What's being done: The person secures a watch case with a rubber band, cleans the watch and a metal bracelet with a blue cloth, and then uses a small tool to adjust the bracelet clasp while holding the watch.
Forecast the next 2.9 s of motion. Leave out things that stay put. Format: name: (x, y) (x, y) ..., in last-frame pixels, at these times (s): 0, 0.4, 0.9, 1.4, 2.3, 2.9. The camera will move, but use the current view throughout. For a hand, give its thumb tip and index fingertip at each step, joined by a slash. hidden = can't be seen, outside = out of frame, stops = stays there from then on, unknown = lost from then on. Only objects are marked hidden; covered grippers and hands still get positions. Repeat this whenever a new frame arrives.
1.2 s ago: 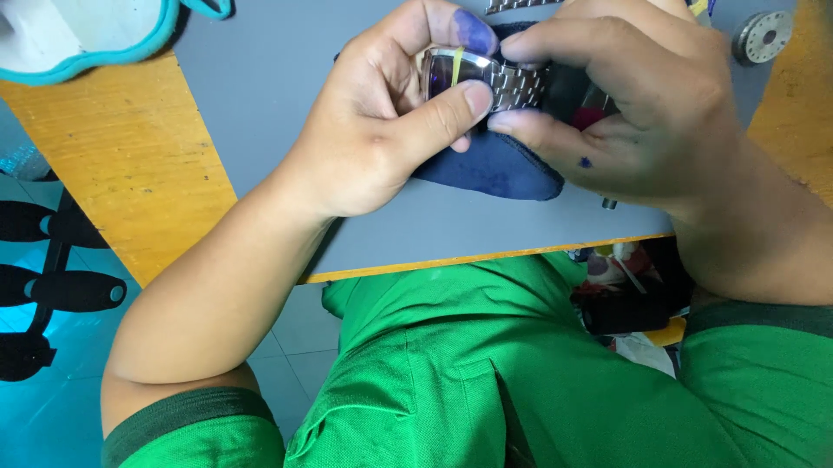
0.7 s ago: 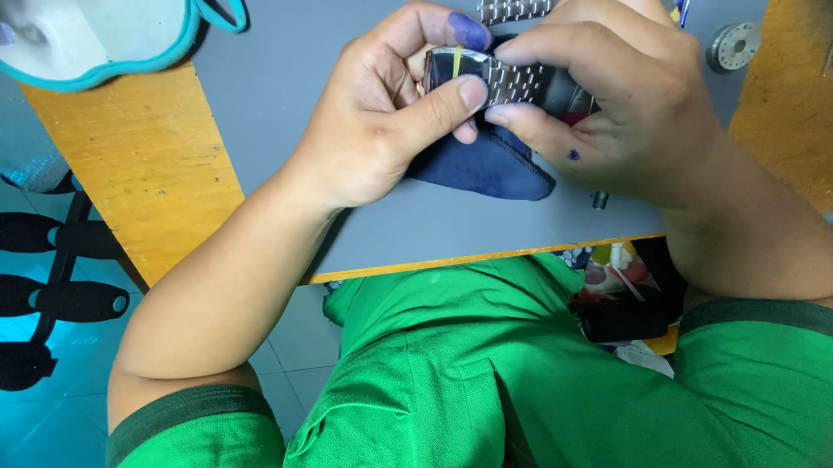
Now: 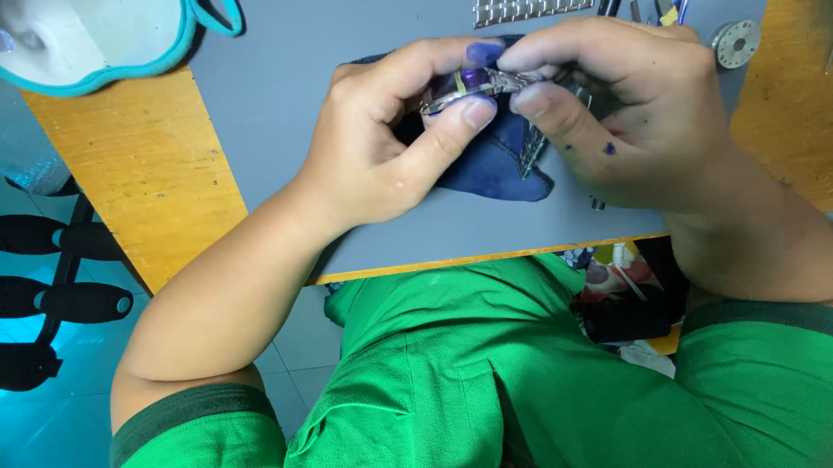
wristwatch with metal bracelet: (489, 85) (498, 97) (506, 110) (498, 88) (485, 96) (469, 108)
left hand: (483, 106)/(491, 53) (480, 98)/(494, 90) (473, 84)/(488, 123) (472, 100)/(502, 60) (484, 124)/(482, 26) (491, 119)/(473, 112)
right hand: (529, 93)/(516, 61) (537, 65)/(523, 79) (534, 72)/(528, 104) (546, 74)/(536, 81) (499, 132)/(525, 73) (499, 121)/(498, 83)

